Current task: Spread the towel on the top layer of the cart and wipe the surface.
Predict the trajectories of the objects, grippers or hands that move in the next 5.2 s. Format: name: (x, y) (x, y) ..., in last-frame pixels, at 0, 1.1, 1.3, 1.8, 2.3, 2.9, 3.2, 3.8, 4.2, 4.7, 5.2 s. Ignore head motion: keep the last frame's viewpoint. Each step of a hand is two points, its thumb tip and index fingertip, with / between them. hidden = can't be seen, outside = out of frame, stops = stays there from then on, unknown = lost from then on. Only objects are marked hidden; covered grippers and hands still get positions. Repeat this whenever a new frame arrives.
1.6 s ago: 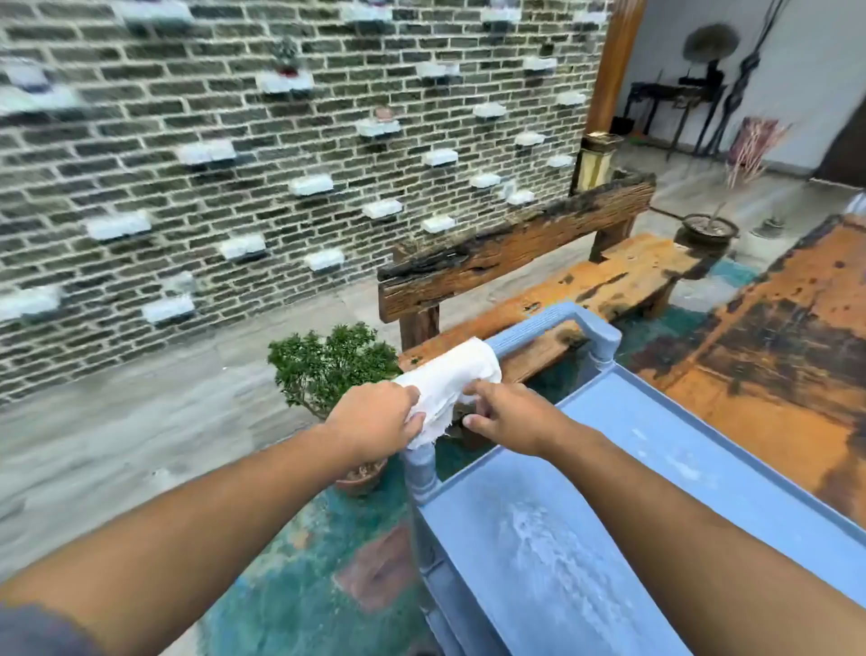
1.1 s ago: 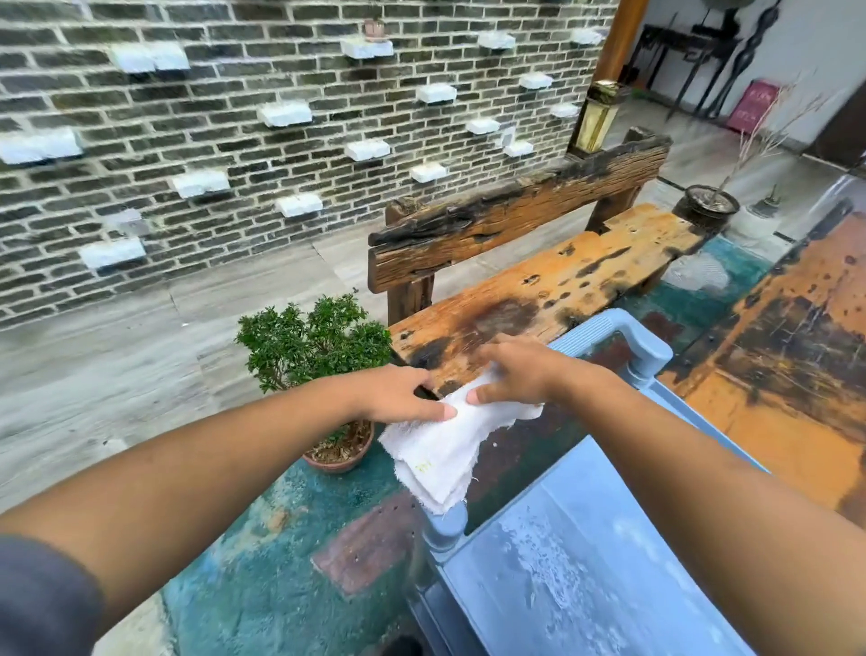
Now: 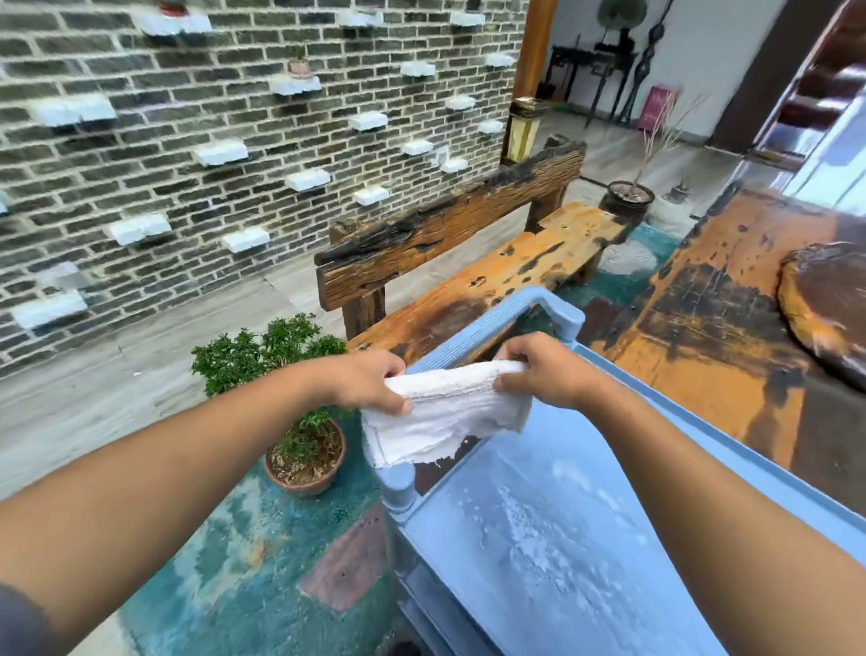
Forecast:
white towel: (447, 410) (490, 573) (490, 570) (496, 554) (500, 553) (512, 534) (557, 501) (653, 448) (669, 495) (613, 594) outside
left hand: (411, 409)/(402, 399) (452, 488)/(457, 496) (469, 483)/(472, 481) (501, 439)/(499, 446) (565, 415)/(580, 415) (591, 404)/(595, 390) (597, 403)/(600, 385) (598, 420)/(604, 391) (600, 433)/(605, 406) (607, 444)/(612, 409) (609, 449)/(622, 417)
right hand: (496, 382)/(500, 377) (559, 584)/(564, 591) (561, 589)/(571, 599) (547, 558)/(549, 529) (442, 563)/(445, 510) (459, 526)/(460, 486) (506, 484)/(519, 437) (606, 422)/(619, 396) (615, 455)/(644, 432) (543, 556)/(578, 513) outside/(626, 628)

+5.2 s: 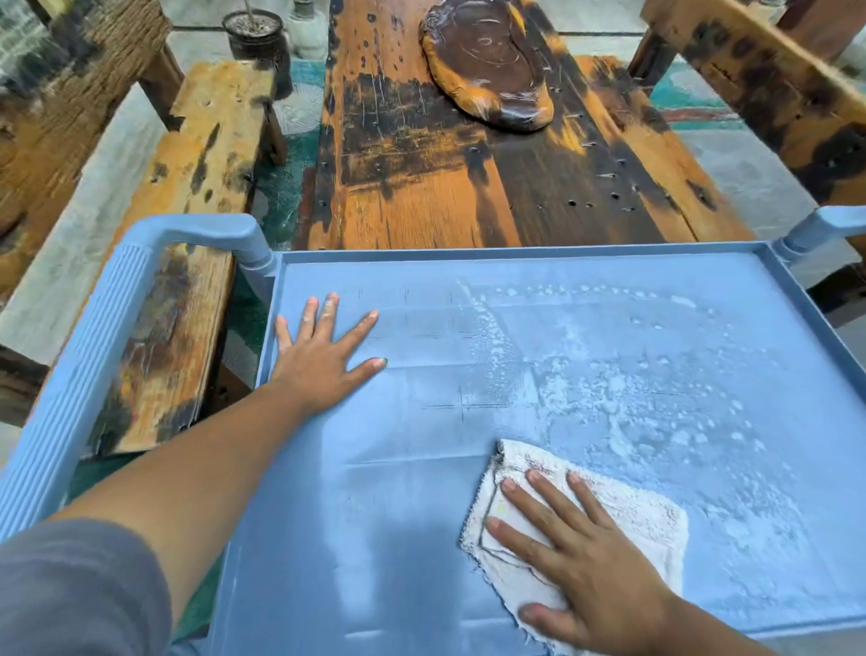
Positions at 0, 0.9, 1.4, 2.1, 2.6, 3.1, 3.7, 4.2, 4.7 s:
white towel: (578, 548) (521, 443) (481, 311) (565, 393) (627, 520) (693, 527) (647, 445) (599, 333) (595, 318)
left hand: (380, 355)/(371, 308) (411, 332)/(400, 314) (431, 333)/(405, 306) (447, 340)/(426, 300) (449, 340)/(425, 303) (458, 345)/(432, 310) (530, 350)/(512, 306) stops
right hand: (516, 607)/(493, 516) (474, 490)/(440, 426) (421, 318)/(419, 273) (496, 384)/(518, 335) (546, 535)/(556, 458) (632, 563)/(609, 484) (597, 474)/(571, 410) (542, 332)/(539, 287) (538, 305)/(556, 266)

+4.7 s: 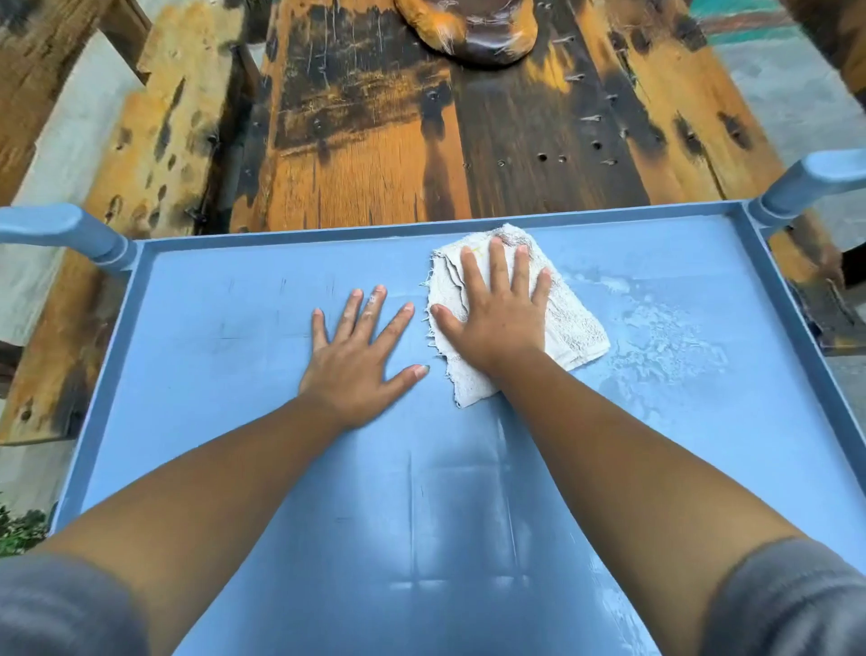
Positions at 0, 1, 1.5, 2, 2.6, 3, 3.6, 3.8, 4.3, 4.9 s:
white towel: (511, 315) (584, 571) (627, 567) (622, 545) (547, 327) (560, 300) (647, 481) (677, 568) (708, 583) (636, 352)
left hand: (422, 361)/(406, 301) (420, 362)/(406, 303) (421, 340)/(401, 301) (484, 375)/(471, 325) (490, 377)/(464, 327) (498, 379)/(480, 324) (499, 376)/(481, 322) (499, 378)/(482, 323) (503, 370)/(554, 338) (547, 347)/(549, 299)
right hand: (439, 302)/(471, 249) (503, 558)/(522, 480) (561, 596)/(543, 512) (552, 586)/(524, 496) (481, 325)/(482, 273) (499, 281)/(519, 236) (564, 456)/(608, 397) (583, 546)/(615, 470) (671, 638)/(628, 537) (579, 363)/(588, 296)

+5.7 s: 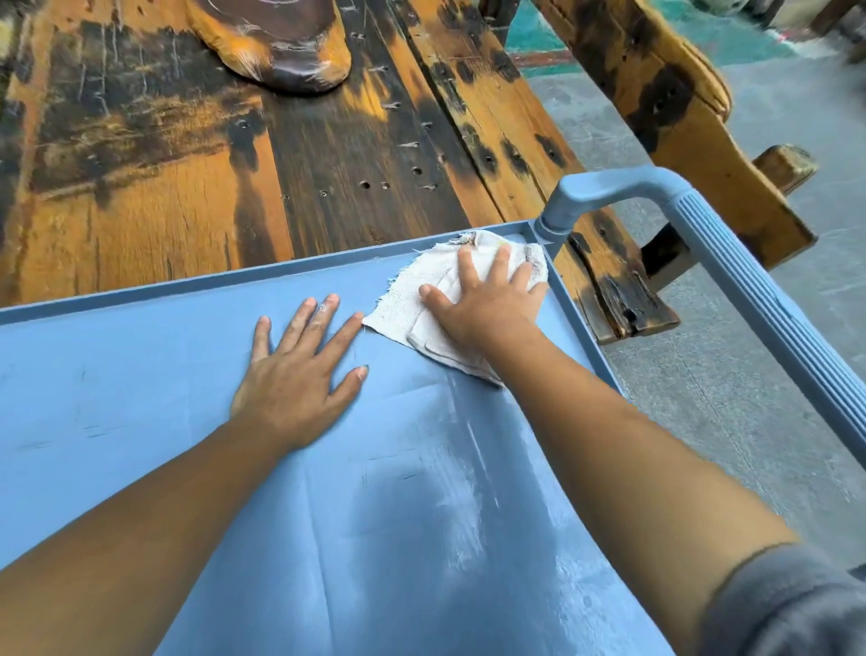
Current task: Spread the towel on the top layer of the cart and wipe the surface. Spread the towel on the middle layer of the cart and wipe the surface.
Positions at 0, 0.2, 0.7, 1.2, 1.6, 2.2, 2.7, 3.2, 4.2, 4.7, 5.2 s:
white towel: (463, 303) (460, 304) (503, 414) (543, 517) (580, 585) outside outside outside outside outside outside
left hand: (357, 364)/(353, 310) (356, 364)/(351, 311) (357, 363)/(353, 313) (385, 468)/(366, 408) (390, 618)/(375, 539) (380, 627)/(366, 542) (358, 631)/(366, 544) outside/(205, 630) outside outside outside
right hand: (426, 285)/(470, 247) (425, 316)/(457, 250) (453, 422)/(512, 350) (485, 528)/(548, 439) (518, 599)/(585, 496) outside/(632, 608) outside outside/(631, 612) outside outside outside

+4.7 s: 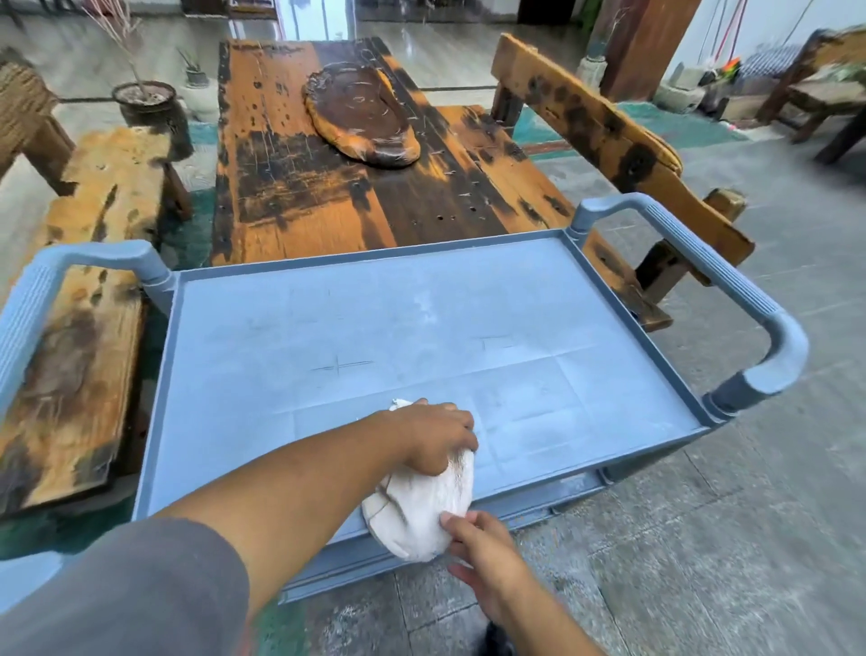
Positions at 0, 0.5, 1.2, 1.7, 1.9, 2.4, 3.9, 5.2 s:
white towel: (419, 490) (395, 498) (362, 585) (345, 637) (348, 610) (354, 577) (336, 527) (347, 480)
left hand: (439, 450)/(471, 449) (356, 483)/(356, 476) (309, 586)/(296, 573) (297, 621)/(293, 642) (310, 605)/(306, 612) (320, 574)/(316, 565) (290, 520)/(277, 495) (301, 523)/(298, 495)
right hand: (438, 521)/(450, 527) (439, 501)/(452, 511) (417, 544)/(433, 542) (386, 578)/(404, 577) (377, 573)/(387, 573) (376, 548)/(380, 542) (312, 542)/(284, 525) (326, 502)/(307, 477)

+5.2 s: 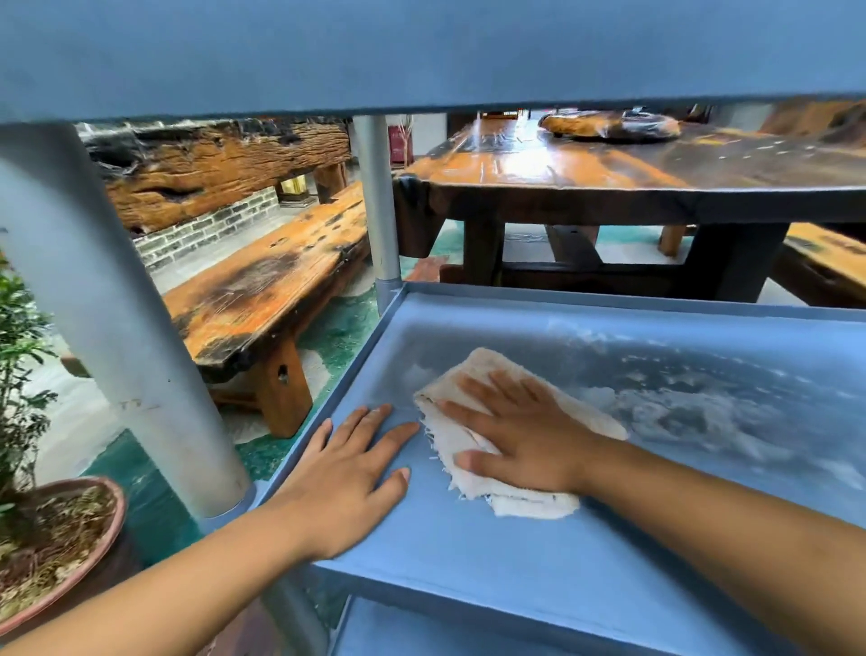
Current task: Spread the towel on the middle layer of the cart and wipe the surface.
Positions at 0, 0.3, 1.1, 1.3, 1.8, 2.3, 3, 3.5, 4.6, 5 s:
white towel: (511, 433) (563, 523) (566, 347) (653, 344) (591, 363) (703, 529) (653, 453) (777, 353) (808, 536) outside
left hand: (407, 464)/(419, 417) (432, 450)/(428, 418) (519, 469)/(521, 409) (518, 469)/(517, 408) (510, 467)/(501, 408) (530, 480)/(537, 427) (569, 432)/(556, 391) (609, 454)/(608, 402) (598, 420)/(576, 389) (672, 434)/(664, 418)
right hand: (462, 455)/(443, 397) (508, 575)/(466, 490) (520, 344)/(527, 312) (604, 333)/(627, 308) (533, 358)/(548, 326) (669, 566)/(617, 480) (590, 445)/(581, 384) (724, 337)/(753, 315) (750, 564)/(698, 467) outside/(841, 508)

